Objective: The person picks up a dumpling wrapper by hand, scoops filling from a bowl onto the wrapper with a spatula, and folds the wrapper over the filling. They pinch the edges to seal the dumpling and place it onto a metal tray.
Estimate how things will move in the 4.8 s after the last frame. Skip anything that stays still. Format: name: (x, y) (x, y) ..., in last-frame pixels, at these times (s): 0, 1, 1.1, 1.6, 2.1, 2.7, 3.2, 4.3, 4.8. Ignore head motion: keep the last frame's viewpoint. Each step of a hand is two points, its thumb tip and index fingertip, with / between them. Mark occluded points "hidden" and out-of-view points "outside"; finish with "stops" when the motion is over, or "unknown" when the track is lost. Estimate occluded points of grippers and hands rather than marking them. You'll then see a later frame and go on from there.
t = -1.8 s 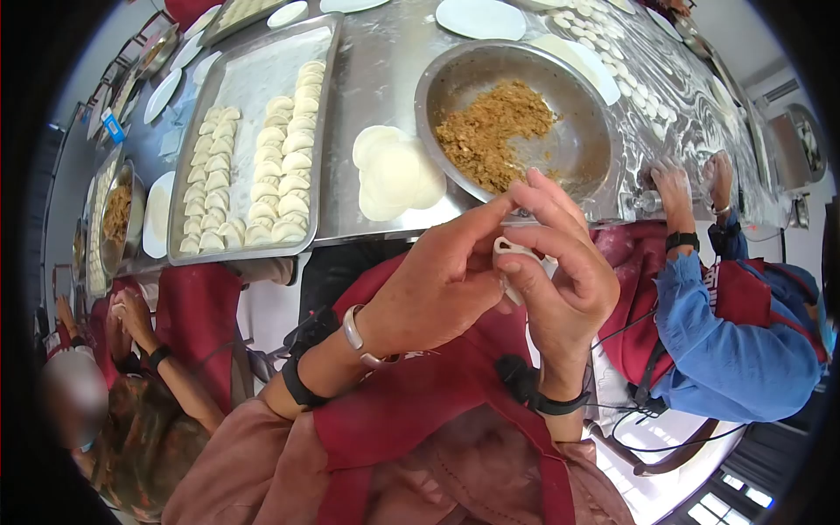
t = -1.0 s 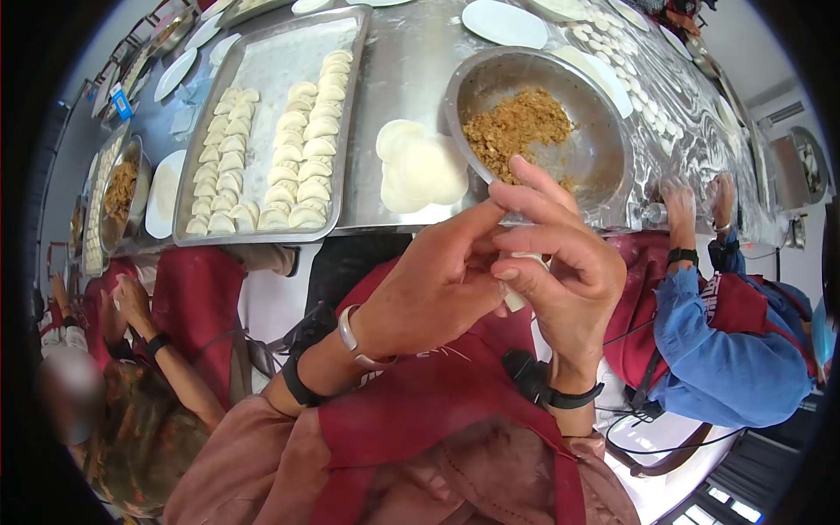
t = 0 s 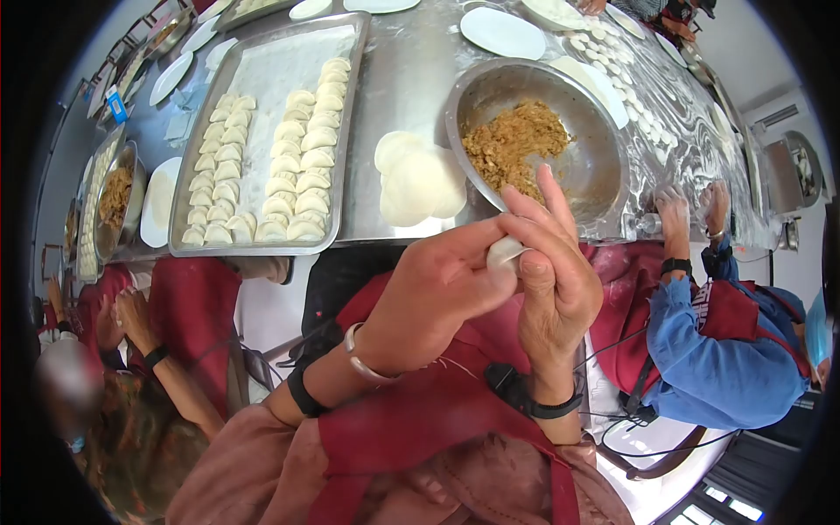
pleated white dumpling: (505, 255) (518, 265) (520, 264) (518, 288) (504, 305) (525, 271) (523, 288) (505, 279) (490, 278)
left hand: (509, 272)/(528, 229) (500, 251)/(537, 217) (490, 241)/(538, 222) (480, 234)/(540, 251) (499, 245)/(546, 268) (494, 232)/(542, 236) (497, 239)/(542, 270) (464, 236)/(524, 241) (465, 245)/(500, 253)
right hand: (509, 271)/(511, 205) (526, 266)/(541, 240) (522, 268)/(537, 238) (507, 305)/(511, 267) (499, 310)/(503, 290) (520, 267)/(525, 248) (510, 273)/(511, 262) (474, 302)/(504, 235) (452, 275)/(475, 231)

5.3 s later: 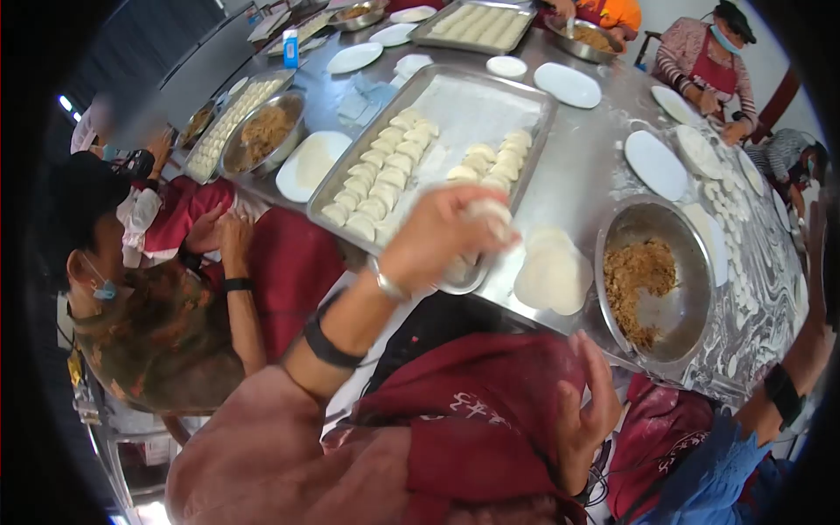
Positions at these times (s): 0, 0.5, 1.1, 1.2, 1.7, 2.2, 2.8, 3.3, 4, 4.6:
pleated white dumpling: (487, 217) (400, 204) (411, 217) (411, 218) (412, 221) hidden hidden hidden hidden (415, 224)
round dumpling wrapper: (553, 274) (553, 274) (553, 274) (553, 274) (553, 274) (553, 274) (553, 274) (553, 274) (560, 279) (545, 297)
left hand: (497, 227)/(506, 207) (398, 210)/(412, 195) (405, 219)/(421, 213) (403, 217)/(421, 213) (400, 217)/(419, 213) (409, 219)/(424, 196) (547, 263)/(563, 251) (551, 271)/(567, 263) (556, 270)/(555, 270) (537, 287)/(540, 271)
right hand: (557, 377)/(588, 341) (550, 370)/(559, 350) (546, 367)/(552, 343) (546, 366)/(553, 344) (546, 372)/(551, 350) (549, 382)/(557, 360) (722, 394)/(724, 373) (704, 384)/(706, 360) (647, 422)/(659, 401) (635, 367)/(649, 351)

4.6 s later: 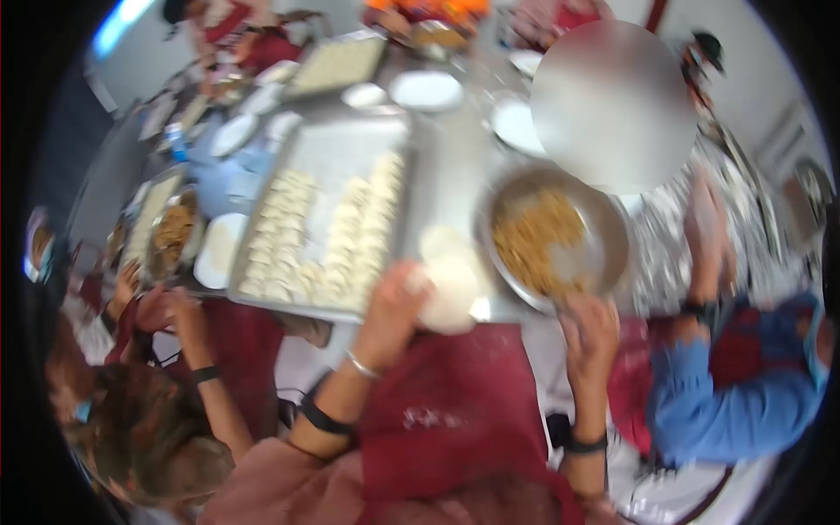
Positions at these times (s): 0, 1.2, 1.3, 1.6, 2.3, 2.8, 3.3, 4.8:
round dumpling wrapper: (446, 293) (495, 307) (501, 285) (502, 284) (498, 285) (504, 259) (486, 269) (489, 280)
flat metal spatula: (564, 308) (591, 234) (582, 231) (575, 240) (581, 245) (540, 266) (539, 301) (585, 269)
left hand: (429, 287)/(429, 272) (484, 293)/(505, 280) (486, 275)/(507, 261) (490, 278)/(507, 263) (486, 276)/(504, 258) (475, 236)/(514, 231) (455, 243)/(492, 236) (463, 257)/(491, 248)
right hand: (564, 319)/(571, 300) (609, 235)/(607, 230) (595, 230)/(594, 226) (587, 236)/(585, 232) (599, 241)/(593, 239) (577, 289)/(576, 279) (570, 322)/(572, 309) (617, 275)/(608, 268)

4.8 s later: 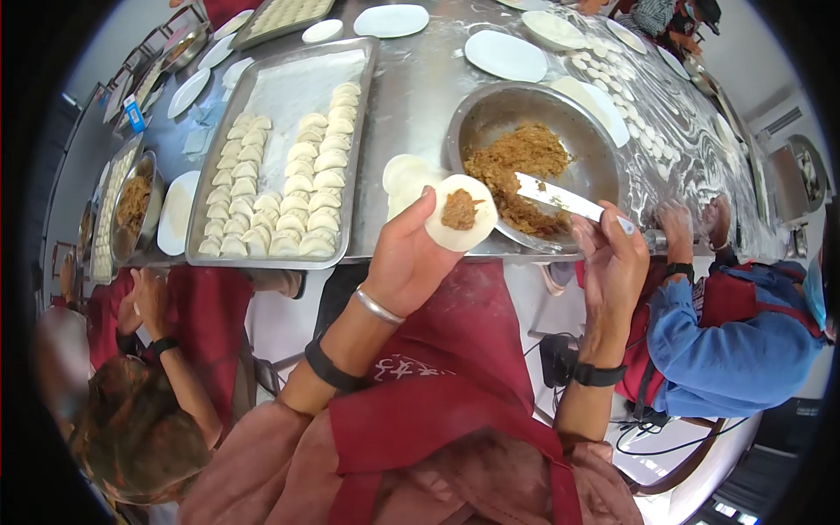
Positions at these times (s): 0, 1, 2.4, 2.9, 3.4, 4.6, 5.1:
round dumpling wrapper: (459, 213) (470, 231) (496, 257) (494, 197) (499, 217) (499, 223) (512, 218)
flat metal spatula: (572, 202) (522, 243) hidden (526, 219) hidden hidden hidden
left hand: (426, 186)/(460, 175) (438, 197)/(479, 197) (505, 279)/(509, 236) (480, 204)/(490, 172) (497, 233)/(494, 190) (506, 248)/(509, 198) (511, 251)/(519, 181)
right hand: (610, 212)/(598, 202) (572, 245)/(560, 237) (491, 269)/(528, 200) (520, 231)/(547, 191) (512, 234)/(532, 210) (694, 265)/(680, 230) (641, 218)/(623, 174)

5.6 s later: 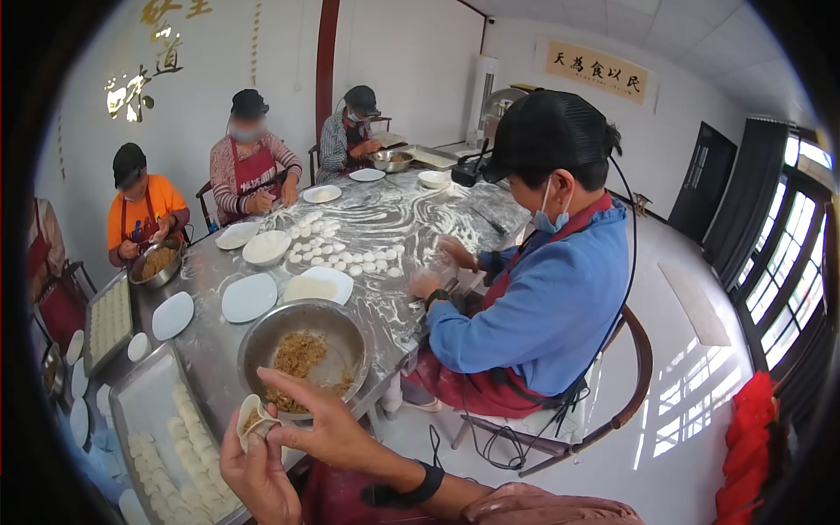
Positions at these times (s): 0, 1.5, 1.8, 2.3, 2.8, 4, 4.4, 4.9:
round dumpling wrapper: (253, 420) (260, 424) (263, 430) (262, 437) (264, 444) (271, 441) (270, 445) (277, 445)
left hand: (260, 434)/(249, 404) (264, 427)/(253, 405) (265, 436)/(258, 414) (266, 441)/(259, 418) (273, 447)/(244, 406) (272, 446)/(259, 420) (276, 449)/(252, 414) (281, 446)/(262, 418)
right hand: (273, 431)/(266, 368) (268, 418)/(268, 409) (264, 427)/(257, 398) (269, 435)/(265, 426) (275, 442)/(260, 424) (269, 444)/(261, 428) (265, 449)/(257, 432) (270, 441)/(260, 429)

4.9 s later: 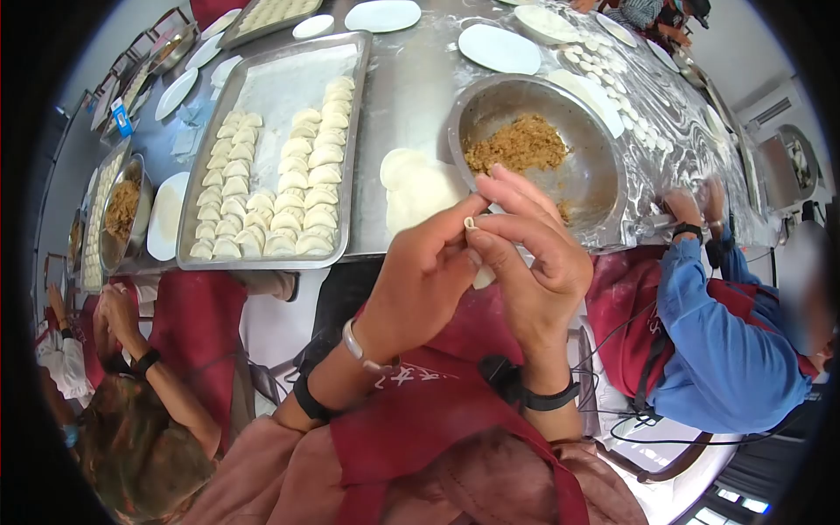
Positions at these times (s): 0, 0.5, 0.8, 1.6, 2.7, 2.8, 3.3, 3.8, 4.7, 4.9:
round dumpling wrapper: (478, 252) (488, 278) (494, 233) (483, 253) (491, 254) (480, 267) (469, 296) (494, 258) (489, 279) (485, 293)
left hand: (477, 254)/(480, 195) (486, 267)/(502, 216) (497, 256)/(496, 201) (453, 220)/(494, 202) (454, 240)/(499, 210) (447, 238)/(501, 219) (456, 235)/(509, 255) (487, 291)/(497, 231) (482, 290)/(501, 264) (482, 292)/(499, 264)
right hand: (474, 242)/(478, 215) (470, 270)/(476, 233) (477, 253)/(485, 207) (478, 246)/(481, 205) (500, 246)/(510, 207) (489, 264)/(495, 228) (478, 317)/(473, 268) (486, 256)/(495, 228) (477, 274)/(482, 254) (474, 280)/(477, 255)

